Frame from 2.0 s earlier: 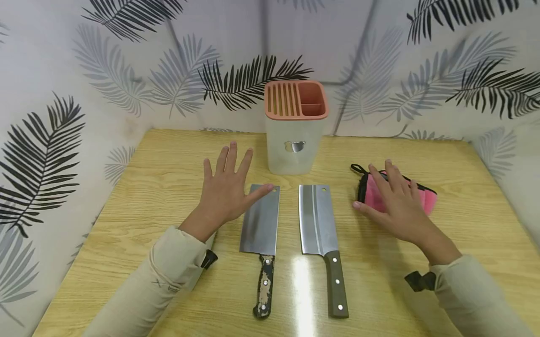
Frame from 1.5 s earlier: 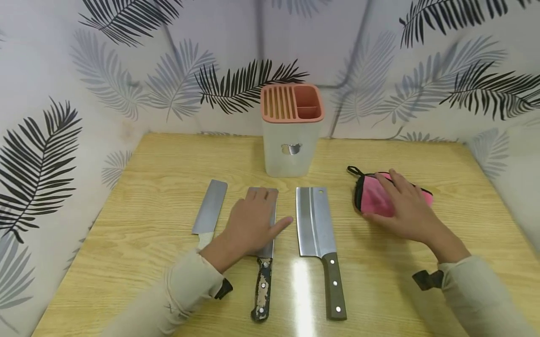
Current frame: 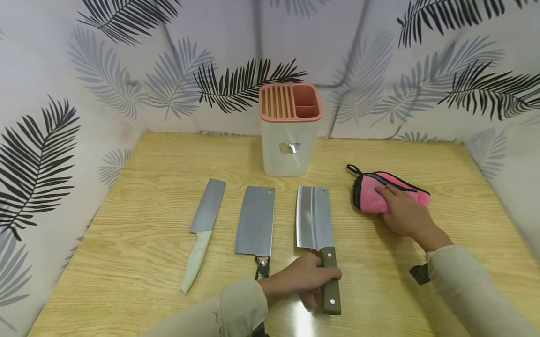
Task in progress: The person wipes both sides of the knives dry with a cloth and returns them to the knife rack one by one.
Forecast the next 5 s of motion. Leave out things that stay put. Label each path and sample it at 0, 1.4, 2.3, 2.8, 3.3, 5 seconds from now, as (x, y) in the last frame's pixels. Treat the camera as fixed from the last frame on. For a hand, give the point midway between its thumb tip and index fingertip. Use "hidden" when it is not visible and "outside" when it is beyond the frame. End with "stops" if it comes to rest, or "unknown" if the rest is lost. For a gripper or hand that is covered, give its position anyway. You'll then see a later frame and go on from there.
steel cleaver with olive-brown handle: (317, 233) (325, 161) (324, 194) (330, 153) hidden (323, 163)
pink cloth with black trim: (385, 193) (316, 208) (385, 139) (324, 207) (309, 209) (314, 219)
left hand: (331, 272) (321, 245) stops
right hand: (373, 195) (315, 214) (387, 135) (329, 206) (309, 210) (313, 221)

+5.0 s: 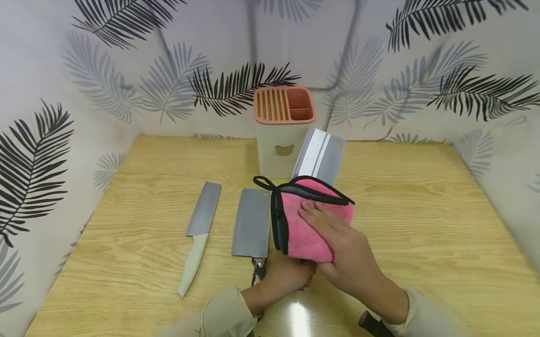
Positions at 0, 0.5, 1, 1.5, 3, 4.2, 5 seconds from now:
steel cleaver with olive-brown handle: (317, 164) (321, 156) (321, 210) (324, 198) (324, 207) hidden (321, 203)
pink cloth with black trim: (310, 218) (312, 202) (344, 164) (404, 151) (359, 163) (307, 211) (358, 163)
right hand: (309, 221) (308, 205) (342, 167) (392, 162) (352, 155) (309, 217) (348, 159)

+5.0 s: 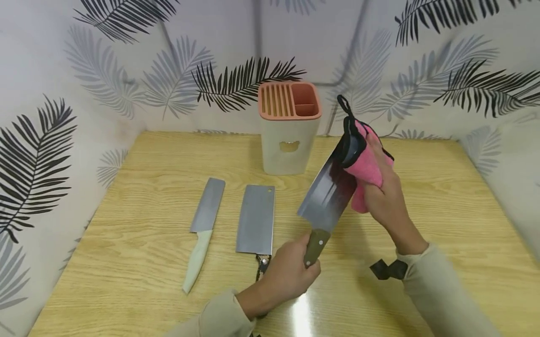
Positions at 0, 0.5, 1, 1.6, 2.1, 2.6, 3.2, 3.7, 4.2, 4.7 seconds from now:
steel cleaver with olive-brown handle: (326, 200) (320, 194) (334, 167) (327, 204) (332, 194) (320, 192) (341, 149) (339, 202) (327, 203) (331, 204)
pink cloth with black trim: (364, 160) (376, 176) (315, 217) (360, 169) (431, 156) (395, 179) (322, 209) (372, 158) (345, 189) (315, 226)
left hand: (312, 252) (315, 248) (314, 245) (316, 254) (327, 242) (326, 229) (320, 242) (325, 256) (324, 246) unknown
right hand: (354, 156) (367, 176) (309, 222) (348, 168) (433, 147) (383, 190) (318, 217) (367, 163) unknown

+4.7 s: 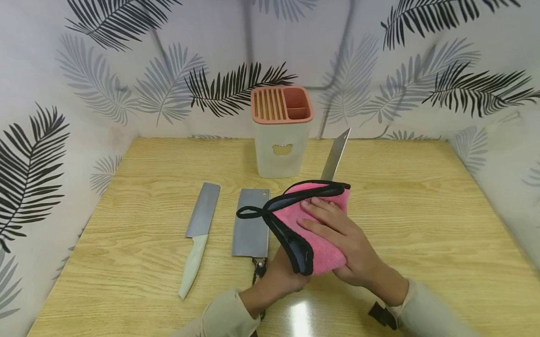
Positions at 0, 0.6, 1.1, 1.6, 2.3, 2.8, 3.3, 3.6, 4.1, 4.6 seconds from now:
steel cleaver with olive-brown handle: (324, 204) (329, 205) (325, 197) (333, 168) (324, 211) (328, 197) (332, 161) (346, 153) (340, 202) (321, 201)
pink cloth with black trim: (309, 226) (353, 161) (386, 166) (309, 228) (346, 168) (395, 157) (313, 219) (329, 201) (381, 159) (364, 199)
right hand: (306, 229) (347, 163) (373, 174) (306, 228) (340, 175) (382, 159) (309, 223) (321, 205) (372, 156) (364, 191)

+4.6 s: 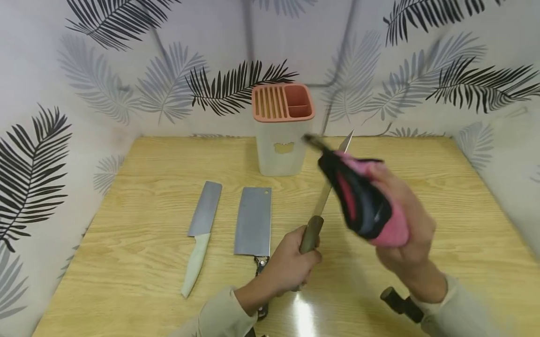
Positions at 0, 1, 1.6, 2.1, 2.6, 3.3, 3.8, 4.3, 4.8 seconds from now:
steel cleaver with olive-brown handle: (322, 199) (345, 202) (333, 187) (333, 159) (328, 215) (333, 191) (344, 163) (332, 219) (343, 202)
pink cloth with black trim: (365, 198) (393, 158) (436, 156) (323, 218) (352, 180) (338, 202) (328, 218) (350, 182) (402, 149)
left hand: (317, 246) (328, 254) (316, 236) (312, 246) (312, 256) (313, 251) (313, 252) (315, 259) (318, 261)
right hand: (366, 191) (382, 157) (425, 159) (317, 220) (343, 176) unknown

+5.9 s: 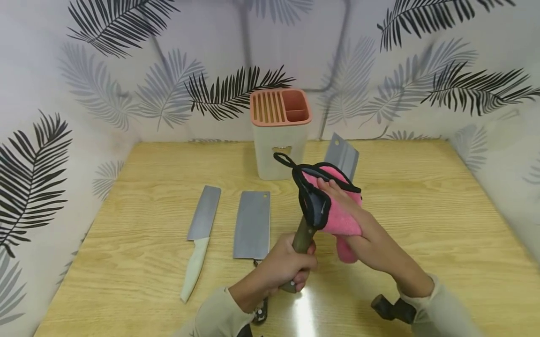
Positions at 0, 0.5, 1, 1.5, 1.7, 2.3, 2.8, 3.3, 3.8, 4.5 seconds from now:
steel cleaver with olive-brown handle: (340, 157) (329, 210) (326, 200) (333, 162) (339, 157) (328, 207) (340, 201) (337, 167) (345, 156) (337, 208)
pink cloth with black trim: (330, 201) (349, 168) (396, 150) (316, 212) (324, 202) (356, 169) (431, 144) (314, 221) (329, 198) (389, 155)
right hand: (326, 200) (341, 162) (379, 162) (316, 216) (320, 204) (347, 177) (407, 157) (311, 228) (323, 196) (375, 161)

